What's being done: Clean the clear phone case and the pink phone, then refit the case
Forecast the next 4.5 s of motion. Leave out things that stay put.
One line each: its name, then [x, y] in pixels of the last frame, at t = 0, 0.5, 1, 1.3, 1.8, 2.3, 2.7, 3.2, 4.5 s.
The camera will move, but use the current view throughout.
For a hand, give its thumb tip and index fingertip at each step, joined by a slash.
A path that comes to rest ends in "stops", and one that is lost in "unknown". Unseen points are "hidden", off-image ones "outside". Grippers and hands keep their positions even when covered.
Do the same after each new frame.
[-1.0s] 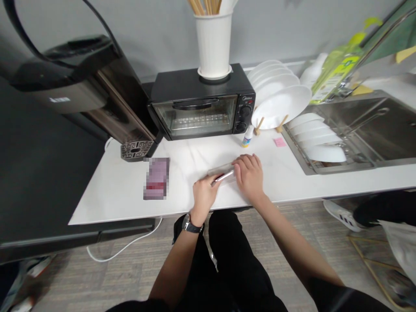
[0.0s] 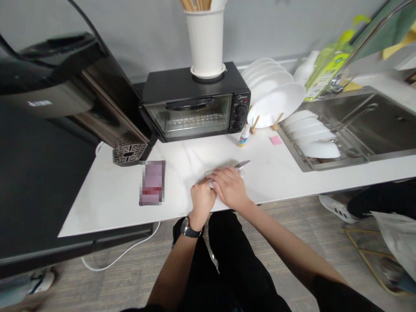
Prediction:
right hand: [220, 181]/[213, 175] [215, 183]/[211, 179] [223, 176]/[216, 170] [220, 181]/[212, 172] [217, 183]/[211, 171] [219, 179]/[214, 170] [212, 187]/[208, 178] [211, 183]/[208, 176] [209, 186]/[203, 176]

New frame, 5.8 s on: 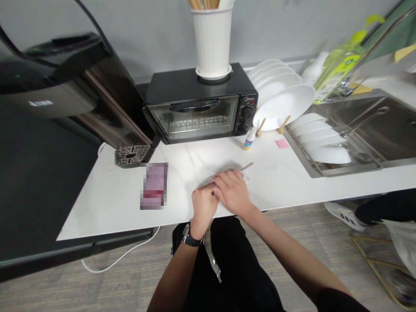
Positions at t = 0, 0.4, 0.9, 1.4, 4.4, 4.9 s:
pink phone: [233, 177] [234, 185] [234, 195] [227, 184] [228, 174] [229, 176]
small cleaning wipe: hidden hidden [232, 199] [238, 180] [232, 173] [228, 179]
left hand: [217, 191]/[221, 190] [224, 194]/[228, 189] [225, 201]/[229, 199] [225, 193]/[225, 185] [228, 182]/[231, 182] [229, 184]/[231, 184]
right hand: [218, 188]/[216, 181] [233, 191]/[224, 181] [230, 204]/[227, 185] [236, 189]/[233, 174] [222, 184]/[221, 169] [222, 186]/[218, 176]

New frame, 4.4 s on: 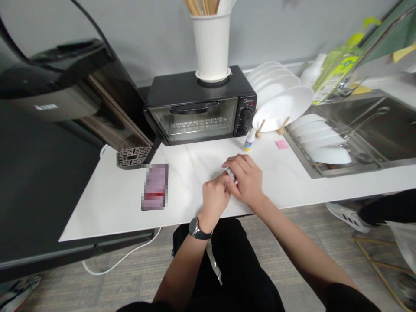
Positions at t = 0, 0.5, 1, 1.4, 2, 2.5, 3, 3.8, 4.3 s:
pink phone: [227, 176] [228, 177] [230, 178] [231, 179] [253, 180] [259, 185] [254, 188] [222, 180] [214, 188]
clear phone case: hidden hidden hidden hidden [231, 176] [215, 176] [222, 181] [213, 182] [213, 182]
small cleaning wipe: [231, 174] [227, 180] [234, 175] [239, 170] [273, 188] [278, 194] [274, 196] hidden hidden
left hand: [227, 184]/[230, 184] [227, 185]/[230, 185] [228, 186]/[230, 188] [234, 184]/[234, 180] [237, 184]/[237, 170] [210, 184]/[217, 175] [237, 201]/[235, 181] [221, 202]/[204, 180] [215, 206]/[209, 184]
right hand: [221, 185]/[220, 171] [221, 187]/[217, 177] [221, 191]/[215, 181] [237, 175]/[233, 164] [264, 186]/[255, 184] [270, 193]/[262, 186] [263, 197]/[257, 187] [232, 191]/[226, 179] [217, 212]/[214, 185]

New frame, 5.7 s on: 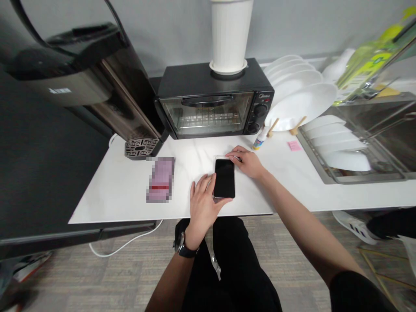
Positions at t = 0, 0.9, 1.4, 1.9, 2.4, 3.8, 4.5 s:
pink phone: [225, 179] [224, 180] [224, 177] [224, 177] [224, 179] [214, 179] [214, 181]
small cleaning wipe: [239, 159] [240, 157] [242, 157] [241, 158] [238, 161] [216, 175] [220, 164]
left hand: [230, 197]/[221, 174] [235, 196]/[222, 173] [234, 196]/[229, 176] [231, 195]/[229, 175] [232, 197]/[229, 177] [218, 198]/[199, 175] [219, 196]/[198, 174]
right hand: [234, 157]/[229, 156] [236, 156]/[233, 156] [238, 156]/[234, 157] [237, 158]/[234, 159] [238, 160]/[233, 159] [218, 205]/[210, 183] [225, 186]/[217, 170]

